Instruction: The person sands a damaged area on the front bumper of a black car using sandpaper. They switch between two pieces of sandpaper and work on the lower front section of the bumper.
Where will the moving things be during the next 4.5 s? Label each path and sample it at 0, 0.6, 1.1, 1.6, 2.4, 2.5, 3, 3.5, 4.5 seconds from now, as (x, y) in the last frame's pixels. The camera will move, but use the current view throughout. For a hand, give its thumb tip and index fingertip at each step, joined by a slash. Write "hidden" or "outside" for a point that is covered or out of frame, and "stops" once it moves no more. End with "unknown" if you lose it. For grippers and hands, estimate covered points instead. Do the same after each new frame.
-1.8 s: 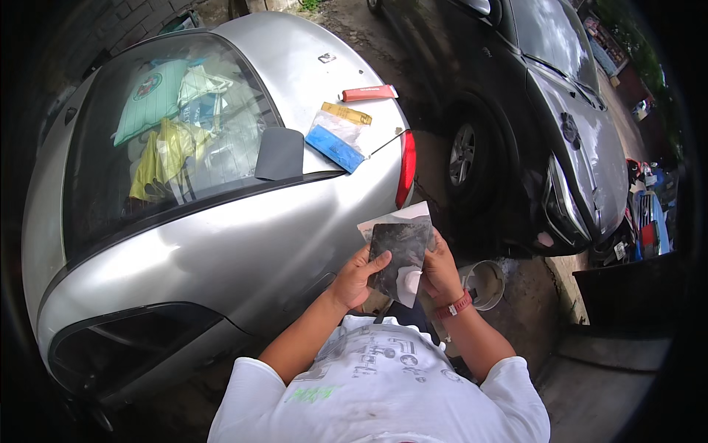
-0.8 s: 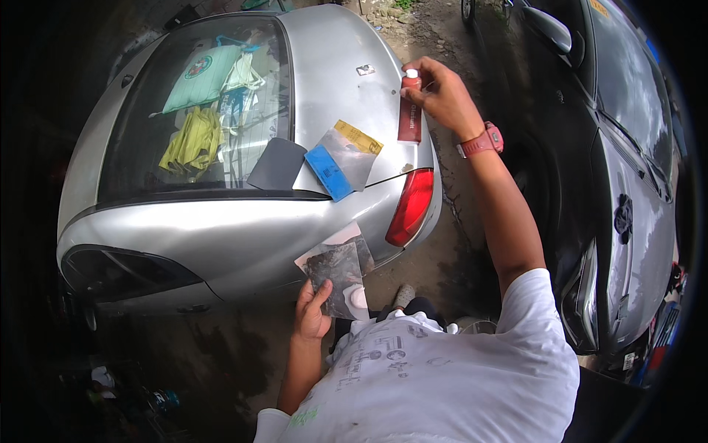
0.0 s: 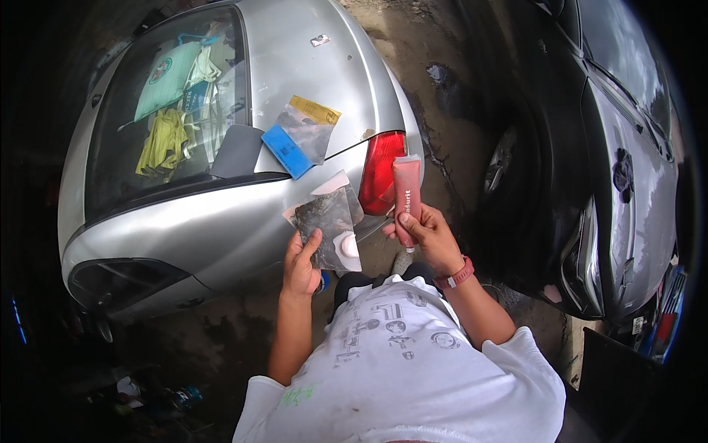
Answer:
red hardener tube: (407, 200) (393, 216) (400, 226) (409, 231) (387, 222) (387, 223) (390, 221) (382, 220) (336, 112)
metal spreader plate with pink putty blob: (329, 229) (327, 238) (340, 238) (346, 238) (346, 232) (348, 231) (353, 228) (345, 234) (311, 256)
metal spreader plate with smeared edge: (324, 196) (318, 208) (331, 206) (338, 205) (335, 197) (337, 196) (343, 194) (334, 200) (297, 223)
left hand: (316, 229)/(319, 213) (318, 240)/(319, 224) (332, 238)/(333, 224) (338, 236)/(341, 224) (338, 228)/(341, 215) (340, 229)/(343, 215) (344, 227)/(347, 213) (336, 232)/(339, 216) (298, 262)/(302, 239)
right hand: (399, 215)/(390, 212) (394, 211)/(379, 214) (400, 211)/(388, 225) (403, 206)/(390, 224) (385, 228)/(386, 234) (385, 228)/(385, 233) (388, 225)/(383, 229) (383, 225)/(382, 225) (329, 155)/(327, 135)

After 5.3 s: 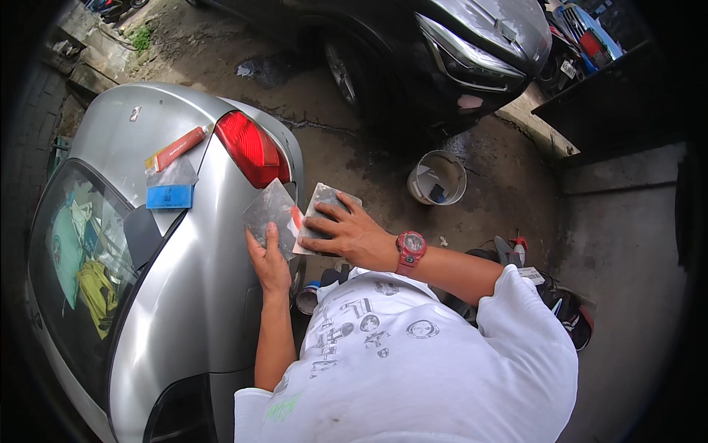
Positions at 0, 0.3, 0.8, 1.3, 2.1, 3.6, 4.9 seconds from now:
metal spreader plate with pink putty blob: (272, 218) (275, 233) (364, 233) (444, 213) (393, 98) (458, 121) (496, 129)
metal spreader plate with smeared edge: (326, 219) (315, 277) (430, 229) (471, 230) (474, 273) (502, 128) (535, 147)
left hand: (270, 224)/(255, 208) (267, 240)/(261, 220) (353, 231)/(347, 212) (440, 213)/(434, 194) (388, 89)/(384, 84) (456, 109)/(462, 107) (498, 124)/(487, 116)
right hand: (336, 247)/(303, 245) (333, 297)/(303, 287) (421, 254)/(405, 238) (466, 251)/(465, 227) (466, 280)/(477, 272) (506, 119)/(501, 113) (528, 166)/(525, 143)

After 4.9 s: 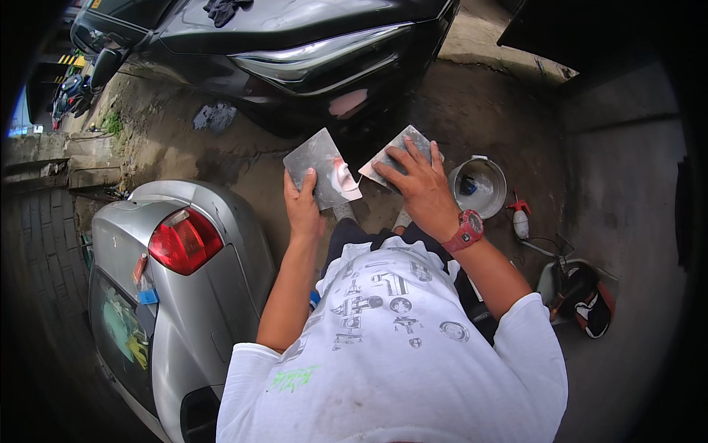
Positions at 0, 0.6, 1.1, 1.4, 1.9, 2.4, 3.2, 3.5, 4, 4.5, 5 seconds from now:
metal spreader plate with pink putty blob: (322, 169) (325, 168) (313, 151) (356, 171) (319, 157) (343, 181) (325, 169) (321, 163) (308, 152) (314, 155) (326, 162)
metal spreader plate with smeared edge: (399, 161) (376, 160) (375, 201) (403, 142) (395, 158) (406, 185) (385, 154) (394, 142) (353, 187) (377, 170) (404, 167)
left hand: (314, 167)/(309, 154) (314, 169)/(311, 152) (299, 154)/(295, 141) (342, 169)/(355, 161) (303, 158)/(299, 144) (329, 174)/(334, 154) (313, 168)/(309, 155) (311, 161)/(306, 148) (303, 158)/(300, 144) (300, 155)/(294, 142) (319, 163)/(322, 145)
right hand: (394, 194)/(368, 171) (382, 185)/(356, 158) (376, 199)/(359, 183) (406, 135)/(393, 125) (403, 158)/(389, 146) (406, 169)/(397, 150) (398, 181)/(369, 156) (387, 183)/(363, 161) (377, 214)/(346, 198) (383, 175)/(369, 151) (403, 168)/(394, 145)

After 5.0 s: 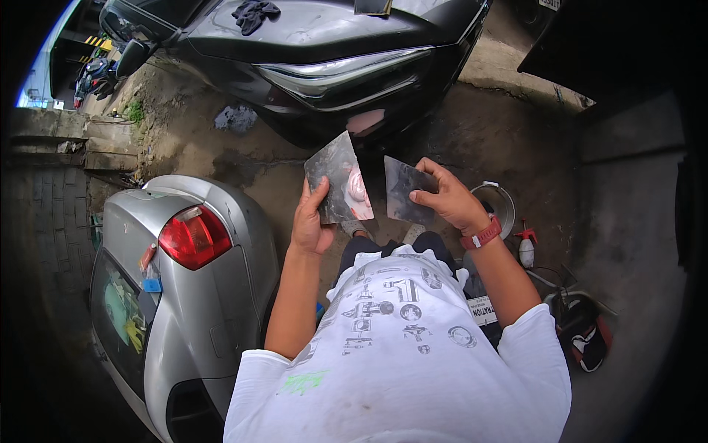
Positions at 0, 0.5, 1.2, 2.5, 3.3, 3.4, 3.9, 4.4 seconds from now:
metal spreader plate with pink putty blob: (337, 179) (316, 181) (337, 178) (353, 195) (331, 172) (318, 177) (296, 161) (333, 142)
metal spreader plate with smeared edge: (410, 190) (375, 206) (388, 181) (413, 214) (358, 183) (365, 176) (314, 176) (376, 157)
left hand: (330, 180)/(335, 162) (311, 181)/(306, 168) (330, 182)/(321, 167) (343, 192)/(350, 171) (319, 170)/(321, 157) (308, 169)/(311, 157) (285, 160)/(294, 149) (325, 133)/(335, 121)
right hand: (410, 192)/(403, 168) (383, 244)/(354, 228) (389, 212)/(363, 194) (418, 198)/(411, 177) (369, 214)/(336, 189) (376, 200)/(347, 171) (321, 202)/(295, 182) (370, 186)/(362, 145)

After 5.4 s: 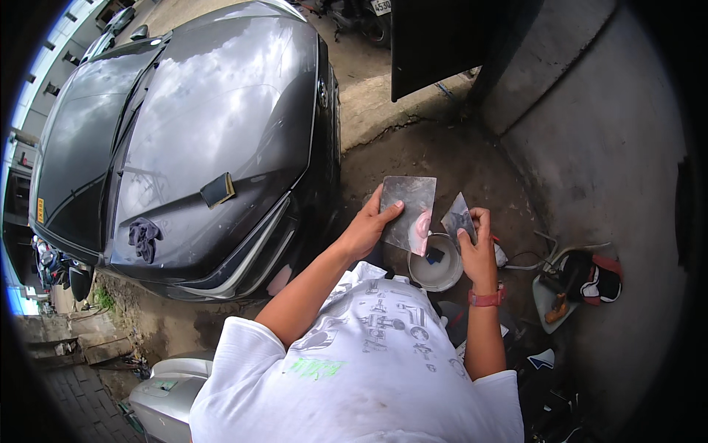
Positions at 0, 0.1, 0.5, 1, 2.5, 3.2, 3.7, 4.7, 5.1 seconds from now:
metal spreader plate with pink putty blob: (407, 214) (424, 202) (390, 93) (388, 51) (435, 77) (442, 131) (458, 80) (468, 70) (463, 71)
metal spreader plate with smeared edge: (459, 220) (466, 191) (417, 107) (421, 63) (438, 41) (462, 78) (456, 45) (479, 46) (479, 44)
left hand: (402, 201)/(399, 185) (416, 187)/(401, 173) (383, 84)/(381, 83) (380, 45)/(373, 49) (422, 74)/(409, 75) (443, 132)/(428, 144) (457, 80)/(444, 86) (470, 68)/(452, 75) (469, 67)/(452, 75)
right hand: (455, 235)/(461, 208) (459, 217)/(455, 187) (428, 131)/(403, 102) (435, 77)/(410, 62) (438, 38)/(423, 43) (477, 80)/(473, 96) (468, 48)/(460, 48) (479, 47)/(463, 36) (478, 40)/(464, 46)

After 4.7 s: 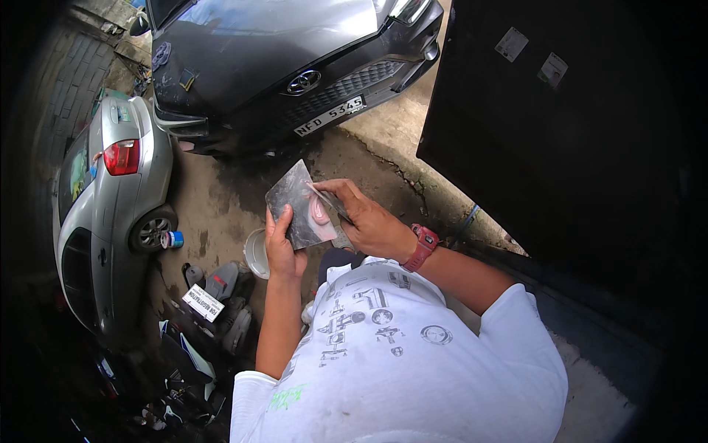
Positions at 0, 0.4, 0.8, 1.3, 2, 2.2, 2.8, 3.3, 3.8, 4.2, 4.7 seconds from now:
metal spreader plate with pink putty blob: (301, 207) (274, 199) (304, 206) (268, 214) (221, 218) (202, 227) (173, 235) (157, 203) (142, 174) (132, 163) (127, 145)
metal spreader plate with smeared edge: (333, 214) (359, 215) (367, 188) (312, 230) (249, 226) (237, 209) (172, 214) (157, 181) (140, 150) (124, 159) (125, 142)
left hand: (282, 207)/(278, 189) (266, 202)/(263, 187) (292, 206)/(292, 187) (261, 214)/(257, 203) (208, 225)/(205, 216) (194, 232)/(195, 219) (167, 239)/(169, 233) (150, 210)/(150, 211) (136, 179)/(137, 180) (129, 165)/(131, 164) (123, 146)/(127, 142)
right hand: (346, 216)/(324, 184) (355, 210)/(346, 193) (367, 203)/(360, 178) (330, 257)/(298, 254) (247, 222)/(244, 210) (230, 208)/(232, 195) (184, 222)/(169, 227) (166, 188)/(152, 193) (144, 160)/(136, 163) (130, 163)/(119, 165) (126, 145)/(126, 137)

